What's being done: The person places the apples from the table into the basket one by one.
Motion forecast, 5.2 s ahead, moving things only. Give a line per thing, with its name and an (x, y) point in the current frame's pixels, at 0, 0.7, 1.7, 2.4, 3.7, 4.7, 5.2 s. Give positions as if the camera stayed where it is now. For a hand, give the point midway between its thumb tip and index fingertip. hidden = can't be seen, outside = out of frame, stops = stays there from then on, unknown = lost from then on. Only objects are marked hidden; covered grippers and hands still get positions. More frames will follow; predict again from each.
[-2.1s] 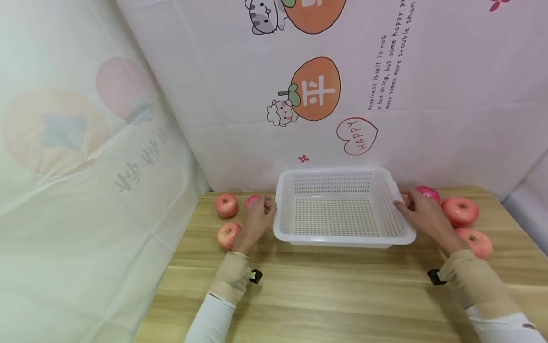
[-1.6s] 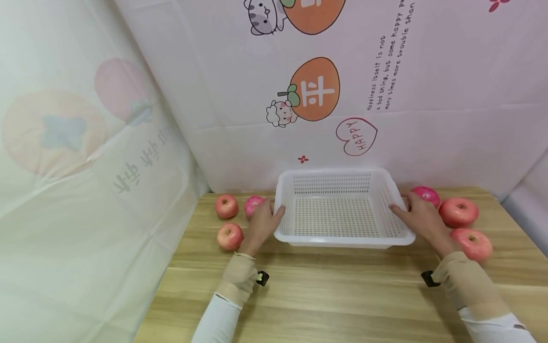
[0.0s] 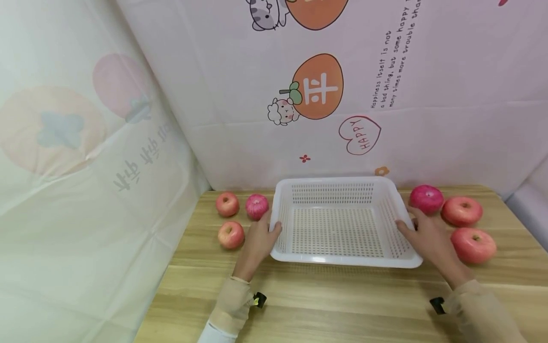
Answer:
white plastic basket: (342, 223) (343, 231) (345, 238) stops
left hand: (283, 214) (282, 221) stops
right hand: (406, 213) (409, 220) (412, 225) (435, 190) (421, 193) (421, 194) (426, 188)

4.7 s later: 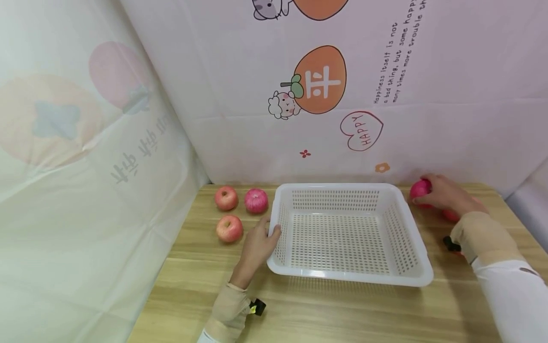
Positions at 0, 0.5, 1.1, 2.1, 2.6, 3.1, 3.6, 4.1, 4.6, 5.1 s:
magenta apple: (424, 192) (426, 190) (426, 187) (420, 184) (414, 183) (406, 185) (399, 186) (391, 188) (383, 189) (373, 190)
right hand: (422, 191) (428, 186) (427, 183) (419, 182) (412, 181) (405, 183) (398, 184) (388, 186) (380, 187) (371, 190)

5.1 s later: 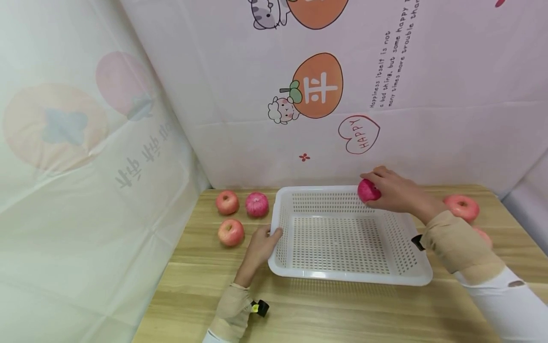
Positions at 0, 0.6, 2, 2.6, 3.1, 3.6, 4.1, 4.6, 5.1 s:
magenta apple: (371, 191) (362, 194) (342, 199) (332, 202) (327, 203) (321, 205) (316, 208) (312, 210) (309, 212)
right hand: (369, 191) (360, 193) (340, 200) (330, 202) (325, 204) (320, 206) (315, 208) (310, 210) (307, 213)

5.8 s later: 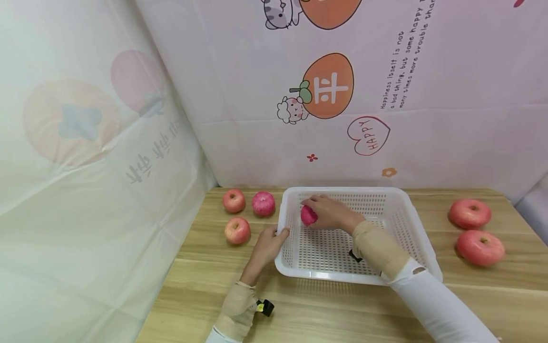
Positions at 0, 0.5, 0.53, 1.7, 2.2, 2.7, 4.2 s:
right hand: (310, 216) (308, 218) (308, 218) (306, 221) (306, 221) (314, 216) (382, 199)

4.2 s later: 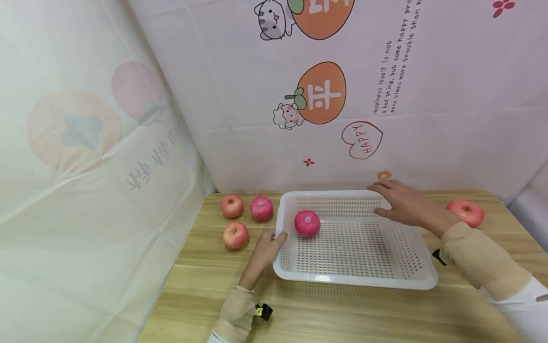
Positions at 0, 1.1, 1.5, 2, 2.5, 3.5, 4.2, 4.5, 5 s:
light red apple: (465, 213) (465, 213) (465, 213) (465, 213) (465, 213) (458, 214) (456, 213) stops
right hand: (376, 201) (433, 197) (444, 200) (451, 203) (455, 205) (456, 210) (454, 210) (452, 208) (451, 205)

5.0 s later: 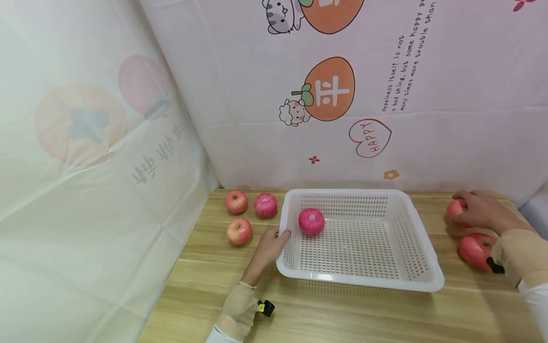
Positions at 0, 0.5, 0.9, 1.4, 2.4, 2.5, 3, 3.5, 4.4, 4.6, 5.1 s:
light red apple: (463, 212) (460, 211) (454, 208) (447, 203) (437, 199) (436, 199) (430, 196) (425, 196) (412, 196) (411, 196) (402, 198)
right hand: (460, 207) (458, 206) (451, 203) (444, 199) (434, 197) (432, 197) (426, 196) (421, 195) (408, 196) (406, 196) (398, 197)

